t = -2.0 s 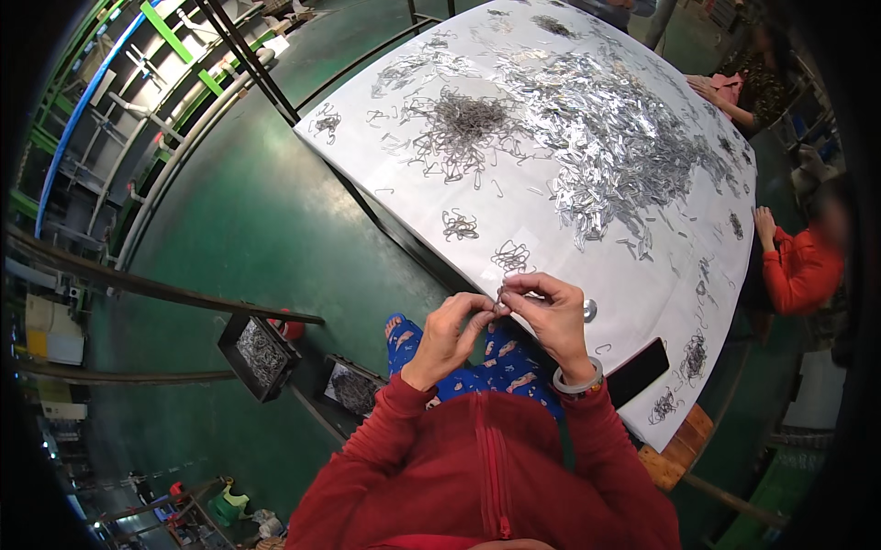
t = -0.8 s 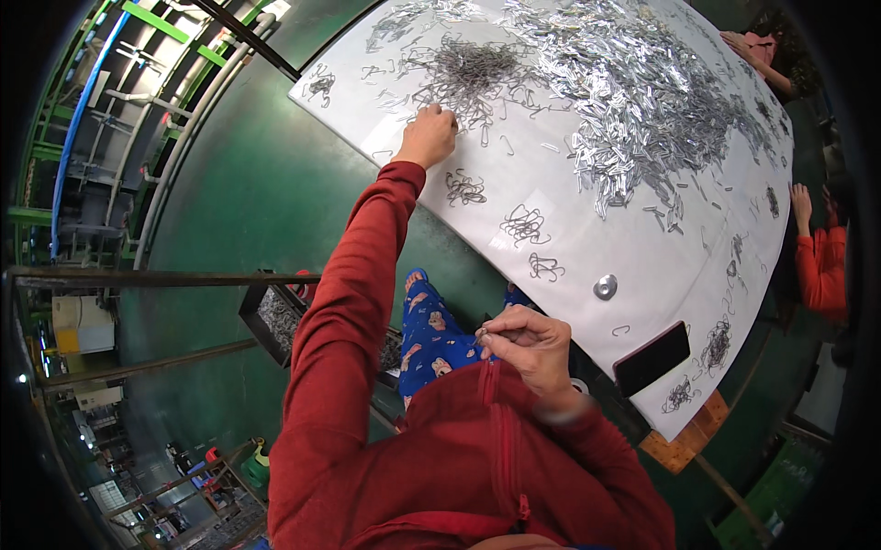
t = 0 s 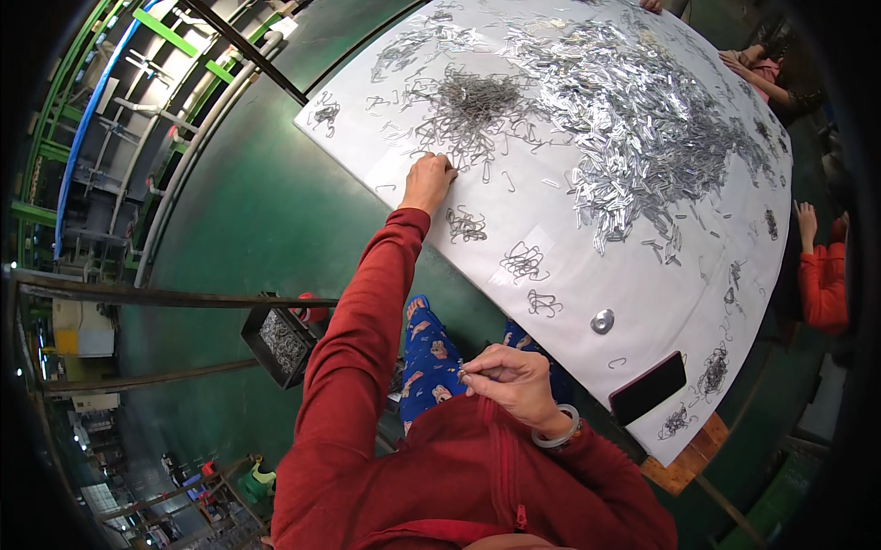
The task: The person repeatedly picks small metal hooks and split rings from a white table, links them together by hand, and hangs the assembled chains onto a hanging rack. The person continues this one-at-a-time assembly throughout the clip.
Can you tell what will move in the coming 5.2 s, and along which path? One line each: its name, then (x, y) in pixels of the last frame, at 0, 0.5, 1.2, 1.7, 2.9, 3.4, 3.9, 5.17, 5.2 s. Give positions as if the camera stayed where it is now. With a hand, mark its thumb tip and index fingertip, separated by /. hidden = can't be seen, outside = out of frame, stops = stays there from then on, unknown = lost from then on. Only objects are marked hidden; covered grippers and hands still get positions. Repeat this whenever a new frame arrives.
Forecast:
metal hook and clip assembly: (463, 374) (466, 344) (471, 312) (437, 305) (410, 345) (422, 327) (442, 334) (456, 312) (457, 312)
left hand: (451, 172)/(446, 170) (433, 179)/(430, 178) (465, 320)/(461, 311) (433, 313)/(428, 309) (399, 344)/(396, 342) (405, 324)/(404, 320) (426, 330)/(425, 324) (445, 312)/(440, 299) (438, 309)/(433, 295)
right hand: (468, 380)/(464, 369) (469, 347)/(465, 336) (476, 324)/(472, 310) (488, 147)/(485, 141) (468, 193)/(460, 188) (623, 225)/(612, 209) (603, 223)/(601, 208) (465, 311)/(467, 296) (464, 311)/(466, 297)

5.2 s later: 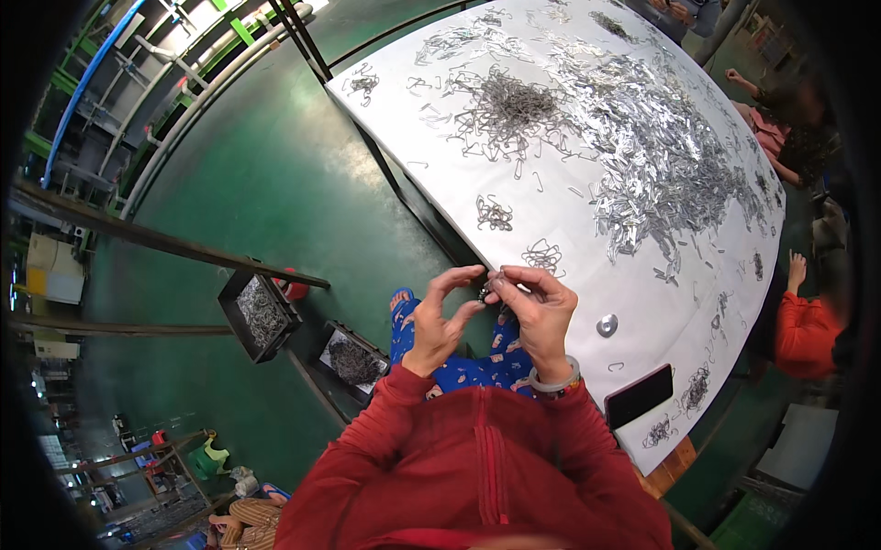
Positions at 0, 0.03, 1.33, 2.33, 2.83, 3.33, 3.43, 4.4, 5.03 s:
metal hook and clip assembly: (489, 285) (489, 285) (475, 342) (473, 309) (479, 305) (474, 307) (483, 303) (491, 306) (499, 290)
left hand: (472, 286)/(469, 272) (465, 282)/(463, 267) (500, 160)/(496, 163) (478, 318)/(473, 314) (476, 309)/(475, 304) (468, 306)/(466, 303) (465, 300)/(465, 297) (488, 305)/(487, 297) (490, 304)/(489, 297)
right hand: (498, 284)/(502, 270) (497, 284)/(500, 271) (479, 348)/(477, 335) (478, 316)/(474, 301) (486, 324)/(485, 301) (669, 272)/(668, 257) (678, 268)/(678, 253) (522, 292)/(519, 276) (509, 295)/(509, 279)

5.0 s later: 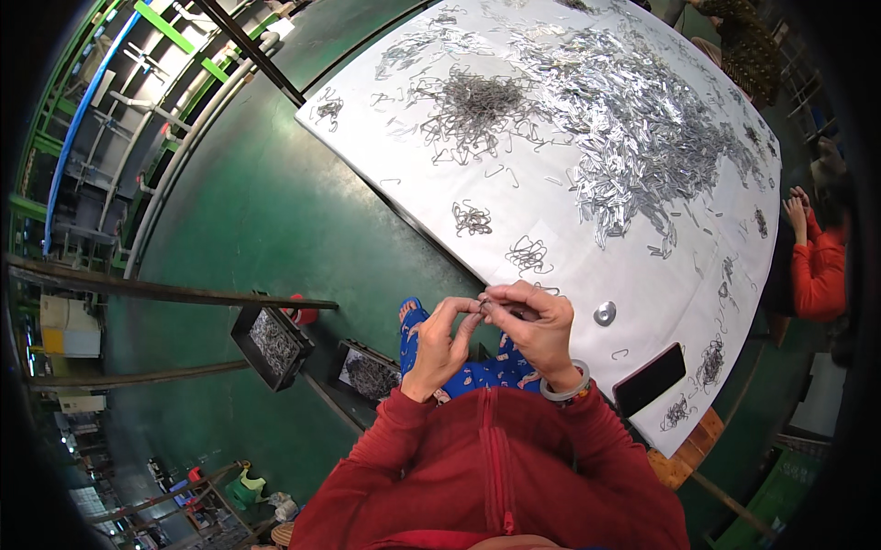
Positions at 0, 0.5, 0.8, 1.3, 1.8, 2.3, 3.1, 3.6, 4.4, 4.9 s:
metal hook and clip assembly: (482, 302) (472, 323) (466, 348) (464, 387) (476, 400) (479, 378) (473, 335) (476, 306) (484, 299) (496, 311)
left hand: (477, 317)/(475, 310) (506, 157)/(489, 159) (505, 148)/(500, 147) (523, 230)/(531, 226) (552, 275)/(567, 263) (406, 200)/(408, 198) (434, 234)/(434, 231) (470, 314)/(467, 309) (469, 301)/(469, 298) (486, 316)/(486, 309)
right hand: (490, 307)/(488, 291) (482, 331)/(477, 318) (476, 355)/(472, 344) (474, 394)/(470, 384) (487, 406)/(484, 397) (490, 381)/(486, 375) (483, 332)/(479, 322) (485, 315)/(482, 303) (605, 231)/(605, 220) (558, 258)/(553, 246)

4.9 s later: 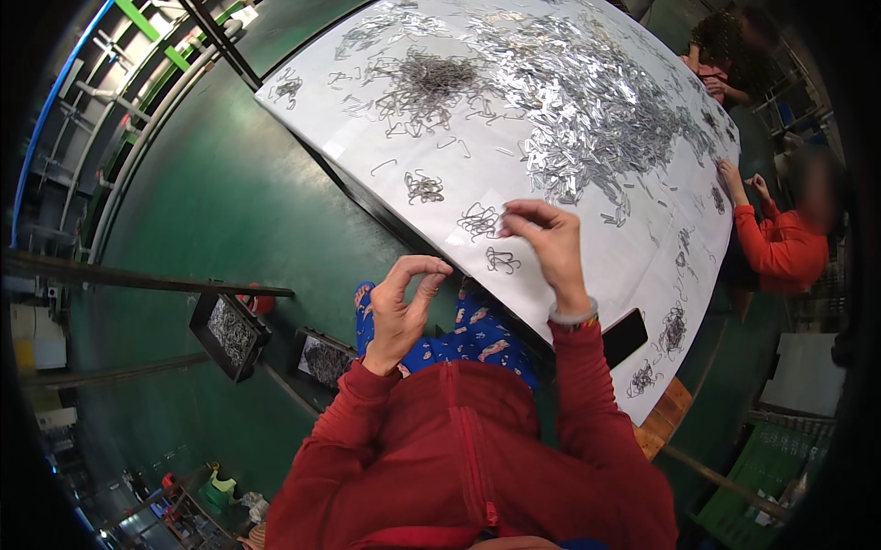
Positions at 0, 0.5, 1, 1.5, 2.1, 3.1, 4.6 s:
metal hook and clip assembly: (449, 269) (462, 271) (438, 271) (445, 277) (445, 269) (431, 268) (422, 293)
left hand: (439, 275)/(439, 267) (454, 279)/(452, 274) (435, 163)/(435, 157) (435, 168)/(435, 167) (441, 273)/(437, 266) (422, 278)/(424, 272) (454, 170)/(451, 167)
right hand: (510, 220)/(505, 209) (468, 270)/(469, 247) (448, 279)/(444, 264) (453, 276)/(449, 264) (448, 287)/(445, 268) (487, 241)/(481, 228) (428, 299)/(423, 290)

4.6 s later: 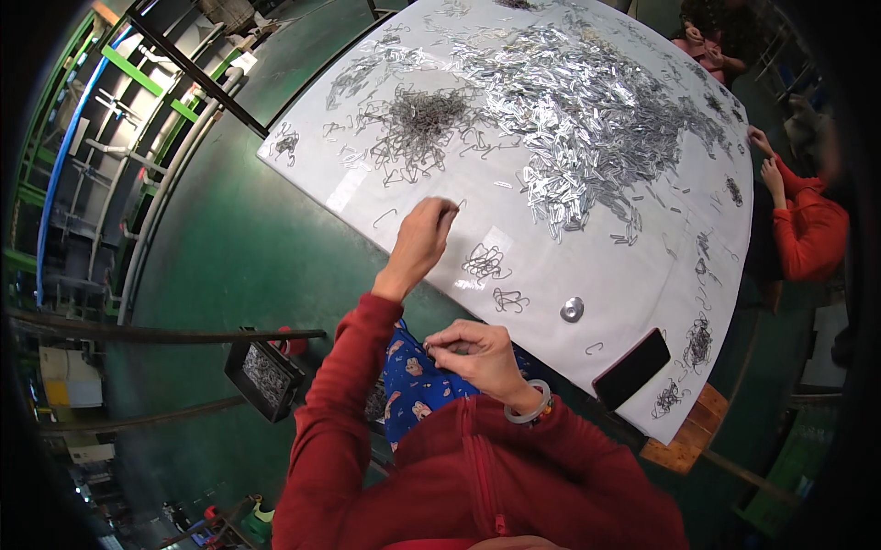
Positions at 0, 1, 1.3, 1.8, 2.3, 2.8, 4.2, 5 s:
metal hook and clip assembly: (427, 346) (448, 324) (444, 329) (454, 329) (455, 326) (439, 350) (444, 336) (421, 319)
left hand: (450, 215)/(448, 212) (435, 329)/(435, 329) (434, 332)/(433, 330) (444, 337)/(446, 333) (451, 340)/(449, 335) (484, 203)/(492, 195) (441, 339)/(436, 336) (412, 331)/(410, 325)
right hand: (433, 352)/(427, 343) (542, 266)/(538, 256) (560, 229)/(560, 219) (481, 302)/(476, 287) (460, 334)/(455, 319) (447, 360)/(442, 346) (457, 346)/(449, 336) (551, 217)/(545, 213)

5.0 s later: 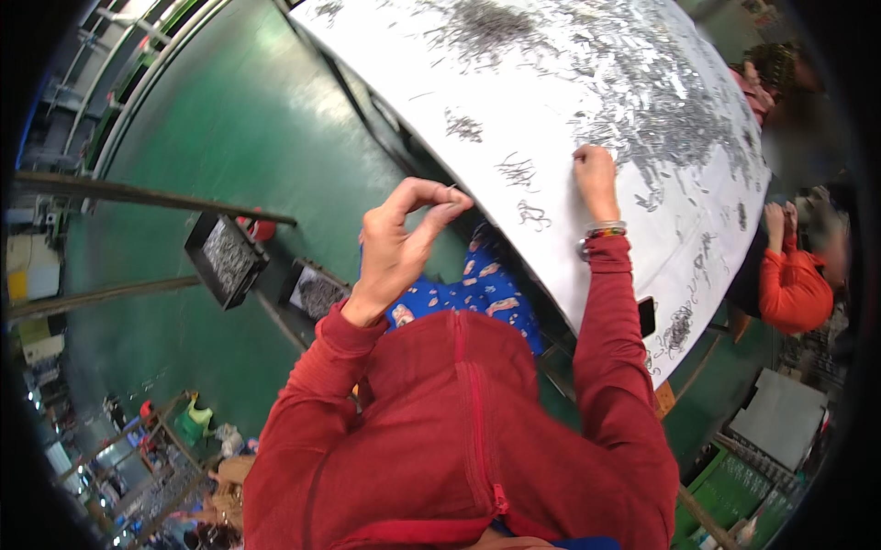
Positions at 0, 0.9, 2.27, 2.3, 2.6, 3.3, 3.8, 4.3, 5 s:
metal hook and clip assembly: (461, 197) (466, 222) (459, 270) (460, 266) (461, 275) (448, 299) (448, 278) (455, 256) (494, 226)
left hand: (447, 208)/(447, 200) (457, 220)/(458, 214) (579, 91)/(580, 89) (585, 83)/(586, 80) (549, 146)/(559, 154) (550, 211)/(554, 202) (533, 88)/(524, 85) (522, 98)/(519, 94) (489, 239)/(486, 228)
right hand: (582, 158)/(577, 153) (506, 193)/(506, 176) (466, 274)/(469, 262) (466, 275)/(469, 264) (468, 287)/(472, 277) (454, 309)/(456, 298) (454, 289)/(453, 276) (462, 263)/(466, 252) (500, 236)/(502, 223)

